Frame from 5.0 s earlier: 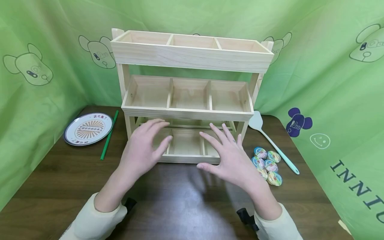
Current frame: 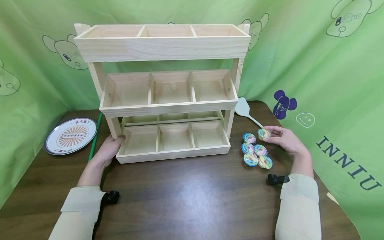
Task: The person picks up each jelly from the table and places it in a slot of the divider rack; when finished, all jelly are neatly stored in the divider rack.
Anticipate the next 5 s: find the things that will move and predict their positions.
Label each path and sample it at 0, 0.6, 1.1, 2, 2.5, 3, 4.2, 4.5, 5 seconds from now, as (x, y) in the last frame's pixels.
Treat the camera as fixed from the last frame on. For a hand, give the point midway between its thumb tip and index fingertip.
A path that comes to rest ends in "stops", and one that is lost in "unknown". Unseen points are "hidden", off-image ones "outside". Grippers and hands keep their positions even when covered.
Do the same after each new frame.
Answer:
yellow jelly cup: (264, 134) (259, 131) (236, 136) (211, 138) (199, 140) (191, 139) (170, 139) (164, 139) (155, 136)
right hand: (268, 134) (263, 133) (240, 137) (214, 140) (202, 141) (194, 142) (173, 141) (167, 140) (158, 137)

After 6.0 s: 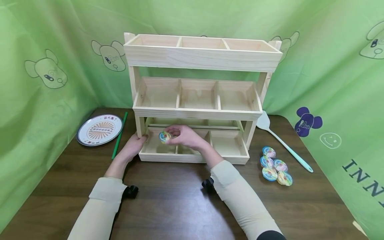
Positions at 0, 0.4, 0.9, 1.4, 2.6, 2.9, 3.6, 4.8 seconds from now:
yellow jelly cup: (165, 137) (161, 134) (158, 137) (155, 138) stops
left hand: (147, 133) (147, 133) (146, 133) (143, 138) (143, 144) stops
right hand: (167, 138) (162, 135) (159, 138) (157, 139) (155, 141) (153, 140) (153, 137) (167, 131)

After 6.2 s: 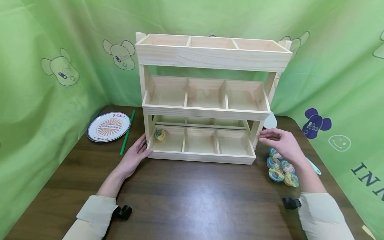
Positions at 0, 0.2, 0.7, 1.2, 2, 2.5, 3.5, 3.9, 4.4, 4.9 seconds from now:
pink jelly cup: (275, 153) (275, 153) (275, 153) (276, 151) (277, 149) (279, 147) (264, 143) (253, 144) (242, 144) (233, 141)
right hand: (264, 138) (272, 141) (279, 149) (279, 151) (279, 150) (282, 147) (266, 143) (255, 145) (243, 146) (235, 143)

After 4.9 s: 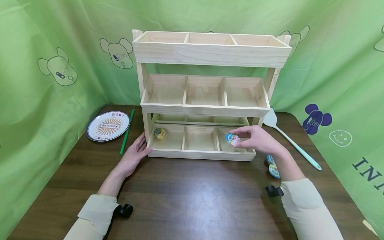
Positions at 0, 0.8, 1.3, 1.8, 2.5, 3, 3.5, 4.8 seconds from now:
pink jelly cup: (233, 139) (209, 137) (199, 137) (188, 141) (178, 138) (176, 137) (172, 137) (169, 142)
right hand: (234, 141) (210, 138) (200, 138) (188, 141) (178, 138) (175, 137) (172, 139) (170, 144)

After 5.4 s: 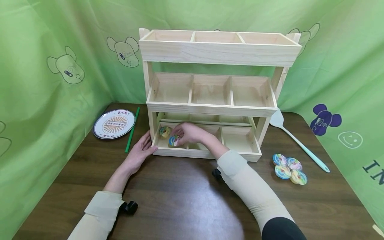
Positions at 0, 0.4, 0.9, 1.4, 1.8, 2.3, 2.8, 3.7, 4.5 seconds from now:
right hand: (176, 141) (185, 135) (200, 140) (216, 142) (232, 145) (250, 147) (263, 148) (282, 151) (277, 152)

